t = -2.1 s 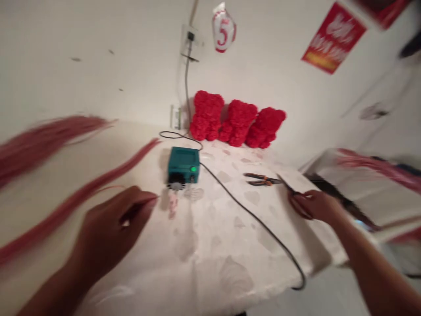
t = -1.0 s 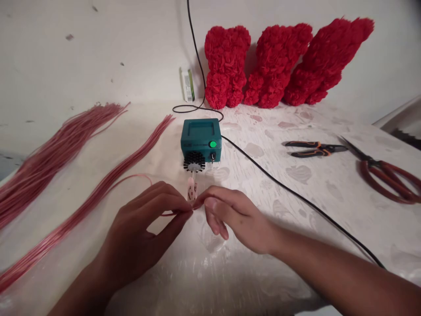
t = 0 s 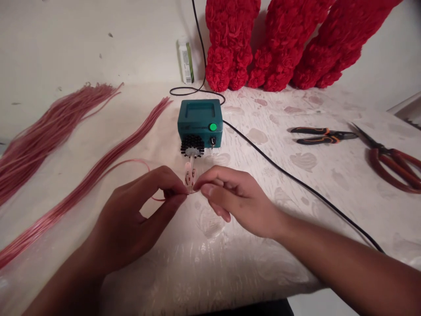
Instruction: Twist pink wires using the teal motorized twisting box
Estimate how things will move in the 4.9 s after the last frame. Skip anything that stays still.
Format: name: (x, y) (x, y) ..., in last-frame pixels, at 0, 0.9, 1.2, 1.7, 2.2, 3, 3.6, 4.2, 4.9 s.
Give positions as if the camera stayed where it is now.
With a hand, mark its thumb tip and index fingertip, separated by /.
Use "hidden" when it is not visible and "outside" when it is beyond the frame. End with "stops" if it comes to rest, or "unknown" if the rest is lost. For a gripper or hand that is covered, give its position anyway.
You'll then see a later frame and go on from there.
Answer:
single pink wire: (136, 161) (135, 162) (137, 163) (137, 163) (138, 165) (141, 166) (136, 163) (134, 161) (144, 166)
left hand: (176, 193)/(181, 195) (184, 200)/(190, 204) (182, 205)/(185, 212) (183, 203)/(186, 209) (185, 204)/(188, 211) (188, 211)/(191, 220) (185, 204)/(189, 211) (178, 197)/(181, 202) (152, 180)/(157, 182)
right hand: (200, 186)/(199, 194) (196, 203)/(200, 204) (198, 206)/(204, 207) (197, 209)/(199, 203) (198, 210)/(200, 208) (206, 224)/(209, 217) (199, 208)/(199, 205) (200, 193)/(207, 200) (213, 168)/(229, 196)

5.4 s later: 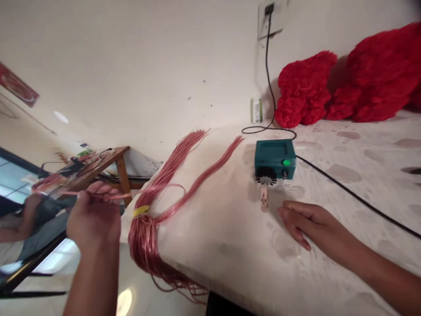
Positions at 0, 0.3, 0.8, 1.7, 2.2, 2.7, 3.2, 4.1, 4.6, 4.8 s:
single pink wire: (135, 193) (79, 264) (137, 311) (189, 276) (187, 283) (164, 314) (188, 309) hidden hidden hidden
thin bundle of pink wires: (204, 176) (204, 176) (204, 176) (204, 176) (204, 176) (204, 176) (204, 176) (220, 162) (219, 160) (222, 160)
left hand: (86, 192)/(98, 189) (74, 258)/(79, 263) outside outside/(212, 302) (206, 290)/(204, 306) (171, 294)/(167, 305) outside/(187, 309) (229, 161)/(225, 155) (227, 161)/(224, 158) (230, 162)/(226, 159)
right hand: (276, 206)/(297, 233) (272, 210)/(296, 239) (272, 212)/(297, 240) (272, 214)/(296, 243) (271, 215)/(297, 244) (269, 216)/(294, 242) (269, 217)/(294, 241) (267, 214)/(288, 233) stops

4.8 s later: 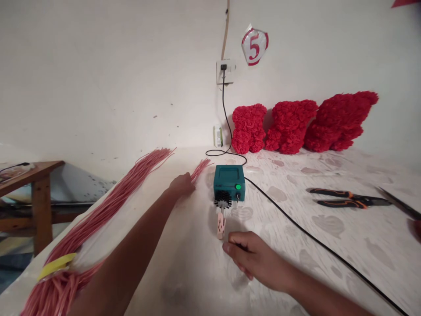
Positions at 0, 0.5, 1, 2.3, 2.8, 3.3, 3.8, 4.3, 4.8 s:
thin bundle of pink wires: (186, 183) (182, 174) (177, 167) (189, 168) (185, 164) (181, 163) (183, 165) (186, 167) (191, 168)
single pink wire: hidden hidden hidden (182, 186) (186, 191) (188, 217) (187, 214) (184, 211) (183, 213)
left hand: (194, 186)/(190, 182) (194, 174)/(190, 174) (193, 162)/(187, 168) (205, 167)/(198, 174) (199, 159)/(196, 166) (194, 154)/(190, 159) (201, 151)/(204, 157) (202, 151)/(207, 156) (210, 161)/(212, 175)
right hand: (221, 245)/(240, 261) (220, 245)/(239, 260) (216, 250)/(237, 260) (208, 161)/(210, 171) (204, 161)/(210, 173) (195, 187)/(198, 197) (193, 185)/(200, 195) (194, 176)/(204, 188) (219, 142)/(214, 163)

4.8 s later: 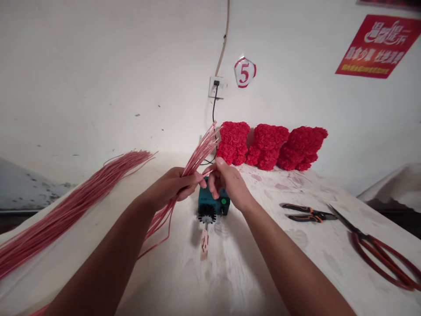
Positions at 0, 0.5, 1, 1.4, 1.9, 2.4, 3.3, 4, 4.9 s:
thin bundle of pink wires: (180, 182) (181, 184) (179, 184) (176, 187) (179, 203) (176, 204) (176, 203) (179, 205) (180, 206)
single pink wire: (168, 235) (166, 237) (166, 240) (164, 245) (160, 250) (155, 254) (154, 257) (158, 260) (160, 262)
left hand: (202, 175)/(202, 190) (205, 180)/(194, 193) (200, 185)/(198, 192) (194, 191)/(194, 198) (197, 211)/(193, 216) (193, 208)/(189, 216) (191, 210)/(189, 216) (196, 208)/(193, 215) (198, 209)/(195, 216)
right hand: (214, 157)/(205, 177) (203, 172)/(208, 188) (207, 176)/(217, 187) (227, 184)/(228, 192) (225, 201)/(221, 192) stops

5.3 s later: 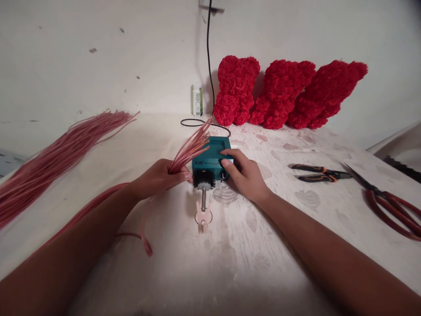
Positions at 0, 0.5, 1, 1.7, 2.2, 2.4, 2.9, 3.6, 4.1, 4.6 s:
thin bundle of pink wires: (166, 173) (167, 174) (166, 172) (163, 170) (160, 167) (160, 184) (170, 209) stops
single pink wire: (144, 240) (149, 239) (147, 239) (146, 240) (155, 252) (161, 272) (172, 304) (172, 305) (170, 313) outside
right hand: (223, 161)/(221, 156) (222, 161)/(220, 156) (223, 161)/(221, 156) (223, 161)/(220, 156) (230, 158)/(225, 151) (235, 168)/(228, 173) (228, 204)/(221, 200) (226, 210)/(222, 212) (233, 214)/(228, 221) (230, 214)/(233, 225)

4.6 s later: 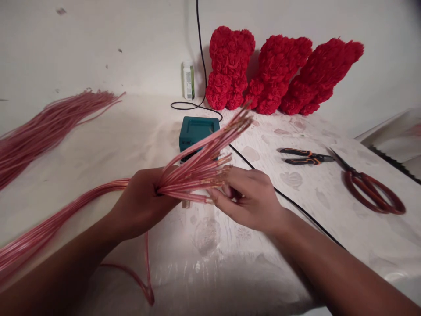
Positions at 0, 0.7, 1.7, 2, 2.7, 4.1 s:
thin bundle of pink wires: (154, 188) (155, 189) (156, 192) (155, 191) (147, 188) (163, 193)
single pink wire: (149, 279) (148, 279) (149, 281) (147, 278) (134, 248) (161, 266)
left hand: (187, 188)/(188, 198) (187, 191)/(187, 200) (194, 194)/(192, 203) (192, 193)/(187, 203) (188, 188)/(184, 195) (197, 194)/(179, 208)
right hand: (211, 188)/(213, 197) (209, 191)/(213, 194) (207, 195)/(215, 203) (202, 194)/(204, 193) (197, 200)/(205, 211) (191, 212)/(202, 218)

